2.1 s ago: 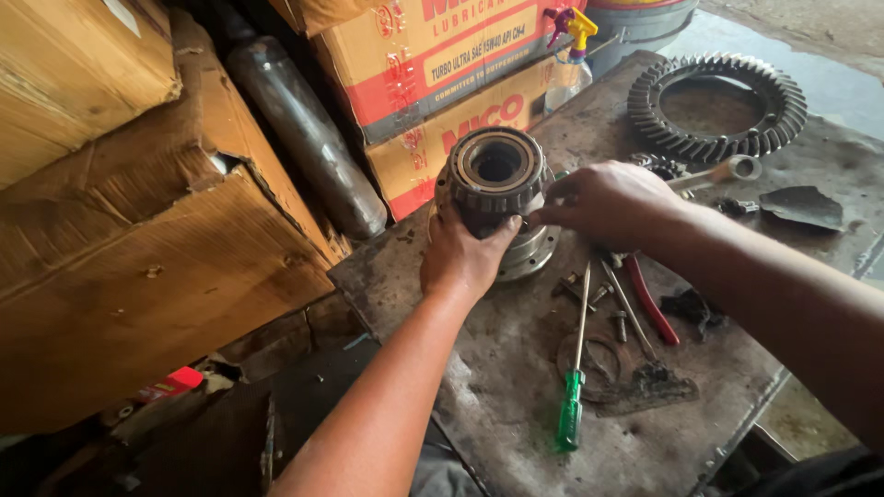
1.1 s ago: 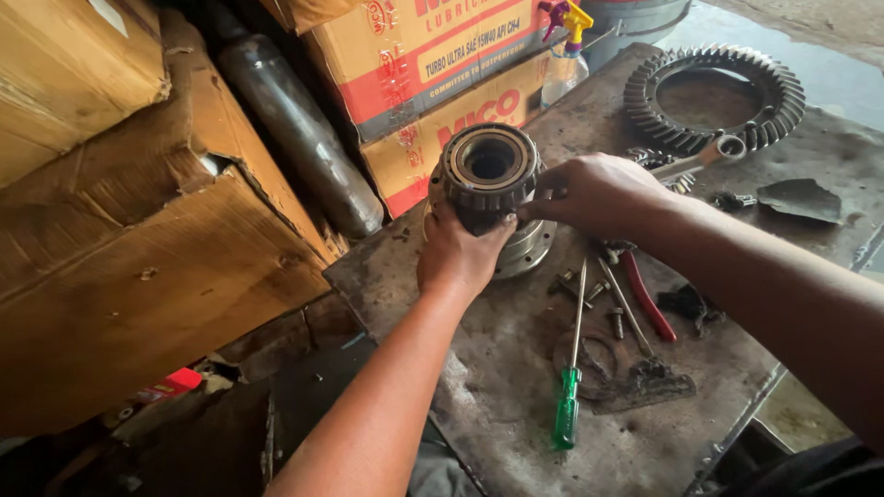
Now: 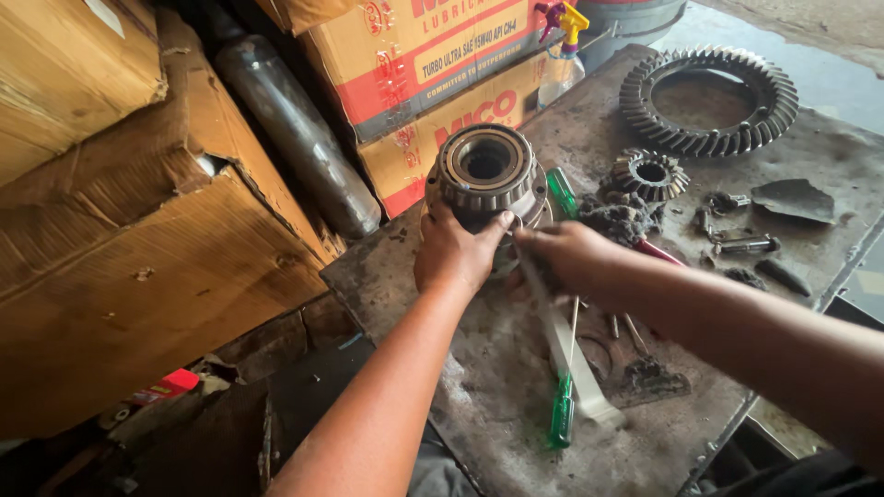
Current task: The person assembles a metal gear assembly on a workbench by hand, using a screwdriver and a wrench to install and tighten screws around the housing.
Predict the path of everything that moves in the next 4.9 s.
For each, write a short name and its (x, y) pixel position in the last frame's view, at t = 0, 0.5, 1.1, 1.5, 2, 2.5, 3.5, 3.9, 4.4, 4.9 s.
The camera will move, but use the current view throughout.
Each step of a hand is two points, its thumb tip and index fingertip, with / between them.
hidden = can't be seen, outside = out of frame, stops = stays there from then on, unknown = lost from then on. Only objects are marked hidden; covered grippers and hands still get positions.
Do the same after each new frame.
silver ring wrench: (555, 324) (638, 231) (628, 184) (548, 325) (541, 331) (629, 221) (630, 209) (625, 198) (620, 184) (579, 317)
left hand: (510, 216)/(436, 201) (510, 217)/(429, 187) (505, 212)/(439, 180) (474, 220)/(445, 191) (512, 225)/(436, 170) (507, 213)/(431, 171) (507, 220)/(431, 178) (506, 222)/(429, 190) (506, 220)/(432, 197) (508, 217)/(438, 206)
right hand: (517, 229)/(512, 253) (535, 218)/(542, 227) (531, 215)/(554, 192) (519, 237)/(514, 259) (520, 240)/(514, 257) (519, 228)/(532, 221) (528, 219)/(548, 214) (525, 218)/(549, 207) (519, 216)/(544, 198) (524, 246)/(512, 259)

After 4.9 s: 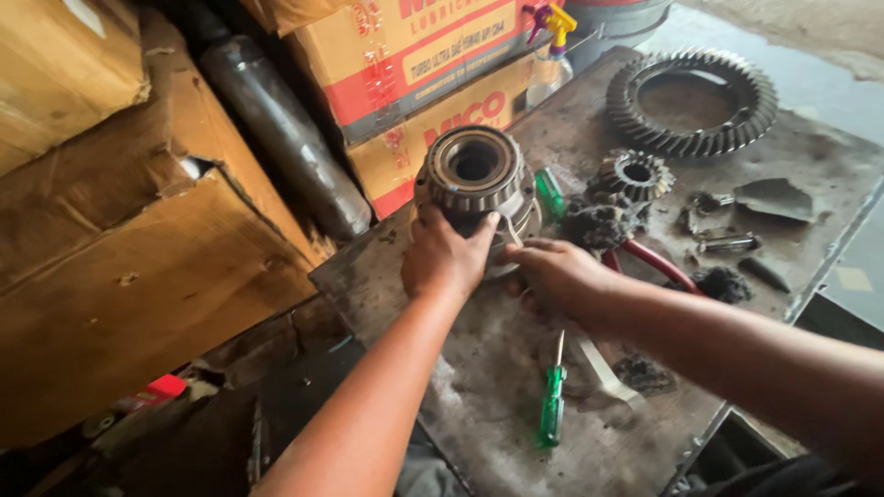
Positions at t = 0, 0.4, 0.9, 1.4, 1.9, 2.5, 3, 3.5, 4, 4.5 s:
silver ring wrench: (569, 318) (599, 282) (612, 174) (618, 178) (563, 320) (622, 179) (627, 201) (619, 230) (537, 327) (544, 320)
left hand: (497, 219)/(428, 208) (501, 216)/(424, 184) (500, 221)/(421, 191) (501, 217)/(419, 195) (507, 220)/(426, 194) (499, 217)/(428, 200) (498, 217)/(419, 194) (501, 218)/(418, 194) (500, 216)/(428, 206) (502, 215)/(420, 177)
right hand: (513, 248)/(502, 260) (518, 226)/(519, 240) (509, 213)/(537, 202) (505, 212)/(534, 202) (510, 229)/(505, 256) (504, 211)/(527, 197) (525, 209)/(547, 202) (520, 217)/(531, 233) (510, 235)/(495, 267) (520, 235)/(507, 254)

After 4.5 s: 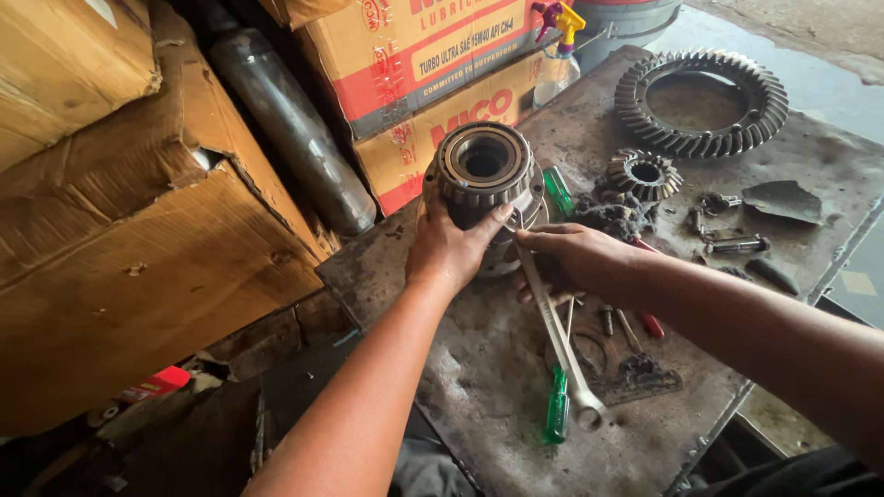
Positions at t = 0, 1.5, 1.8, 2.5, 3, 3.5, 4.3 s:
metal differential housing with bearing: (483, 197) (488, 199) (488, 198) (493, 199) (493, 199) (500, 187) (518, 135)
silver ring wrench: (548, 318) (570, 311) (632, 192) (608, 270) (604, 278) (604, 275) (604, 349)
left hand: (509, 212)/(426, 173) (506, 208)/(423, 175) (505, 210)/(421, 175) (500, 210)/(438, 175) (494, 216)/(425, 182) (493, 216)/(434, 184) (477, 181)/(446, 177)
right hand: (526, 232)/(513, 251) (521, 227)/(514, 243) (526, 207)/(545, 196) (512, 235)/(519, 234) (510, 235)/(519, 233) (512, 238)/(520, 251) (547, 259)/(551, 255)

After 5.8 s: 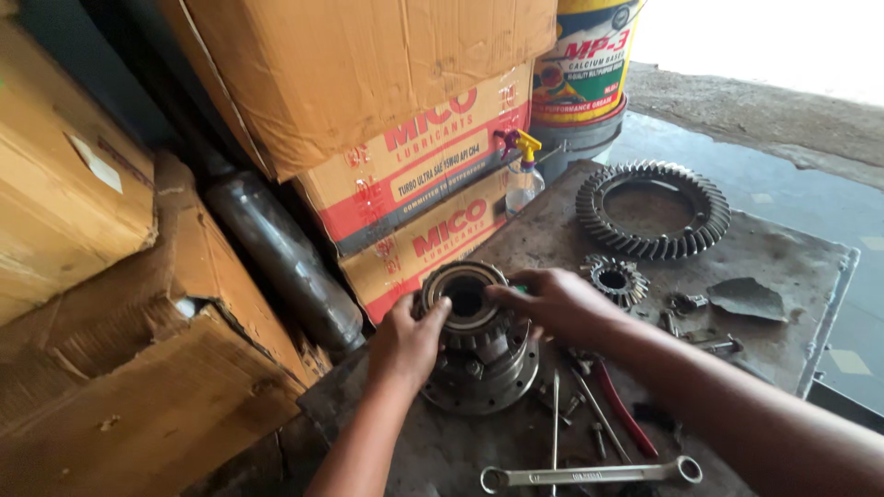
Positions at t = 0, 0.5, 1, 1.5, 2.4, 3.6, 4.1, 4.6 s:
metal differential housing with bearing: (474, 338) (461, 326) (461, 326) (461, 326) (445, 370) (462, 347) (460, 353) (458, 422)
left hand: (446, 296)/(427, 293) (402, 303)/(406, 307) (398, 310)/(394, 306) (363, 333)/(362, 326) (432, 317)/(416, 293) (458, 313)/(402, 330) (412, 329)/(349, 333) (450, 421)/(374, 412)
right hand: (500, 287)/(505, 286) (702, 282)/(706, 282) (658, 266)/(631, 240) (661, 271)/(661, 263) (489, 278)/(493, 266) (503, 276)/(504, 281) (547, 248)/(548, 244) (478, 313)/(470, 300)

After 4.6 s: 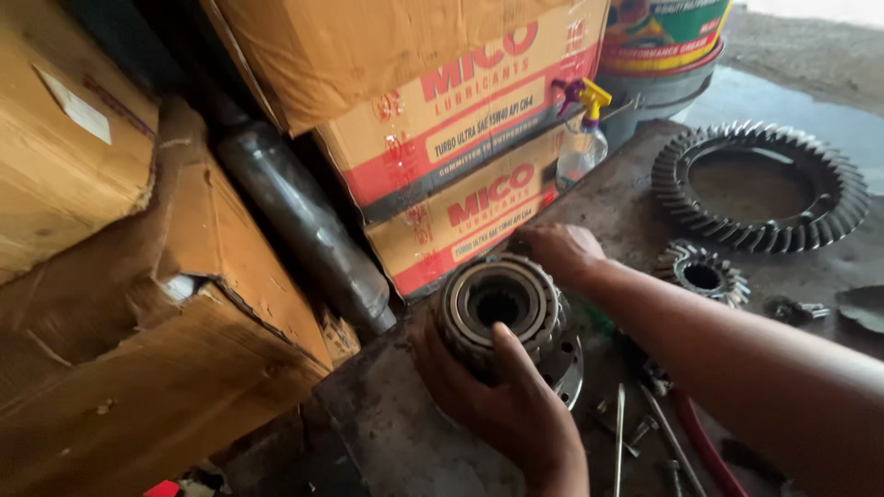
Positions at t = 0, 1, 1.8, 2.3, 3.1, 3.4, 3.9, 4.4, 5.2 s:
metal differential housing with bearing: (507, 338) (502, 294) stops
small steel bolt: hidden hidden hidden (510, 342) (493, 318) (503, 324) (503, 333) (518, 366) hidden
small steel bolt: hidden (518, 317) (529, 326) (536, 331) (530, 340) (528, 344) (528, 344) (538, 323) (541, 321)
left hand: (504, 328)/(435, 318) (488, 289)/(501, 291) (498, 311)/(508, 320) (500, 361)/(504, 354) (497, 324)/(509, 323) (504, 331)/(514, 327) (495, 322)/(519, 331) (502, 332)/(510, 337) (490, 332)/(492, 304)
right hand: (523, 259)/(516, 247) (503, 324)/(502, 299) (548, 296)/(534, 294) (560, 323)/(533, 323) (542, 340)/(530, 339) (539, 335)/(530, 333) (547, 337)/(532, 330) (538, 336)/(518, 322) (521, 327)/(511, 310)

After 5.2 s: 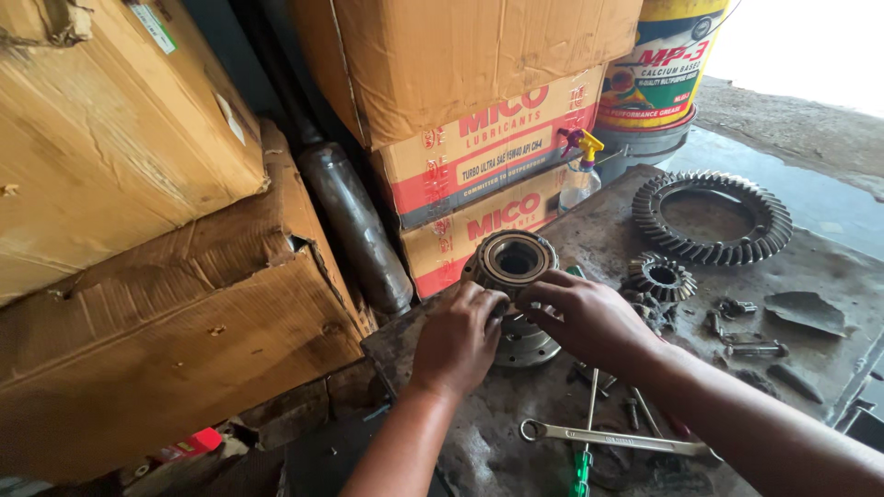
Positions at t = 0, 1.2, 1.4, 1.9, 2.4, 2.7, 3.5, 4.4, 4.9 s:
metal differential housing with bearing: (511, 297) (511, 297) (511, 297) (511, 297) (511, 297) (511, 297) (511, 297) (517, 273) (526, 285)
small steel bolt: (547, 311) (547, 318) (556, 312) (560, 317) (555, 307) (558, 302) hidden hidden (565, 277)
left hand: (500, 320)/(502, 294) (512, 312)/(502, 294) (506, 309)/(495, 299) (497, 309)/(488, 303) (505, 303)/(484, 299) (511, 301)/(486, 291) (507, 289)/(471, 276) (530, 296)/(470, 284) (536, 272)/(466, 242)
right hand: (529, 315)/(519, 300) (533, 318)/(520, 298) (534, 312)/(532, 297) (542, 322)/(534, 308) (538, 312)/(538, 294) (538, 305)/(542, 289) (531, 293)/(576, 251) (536, 237)/(542, 227) (544, 288)/(560, 265)

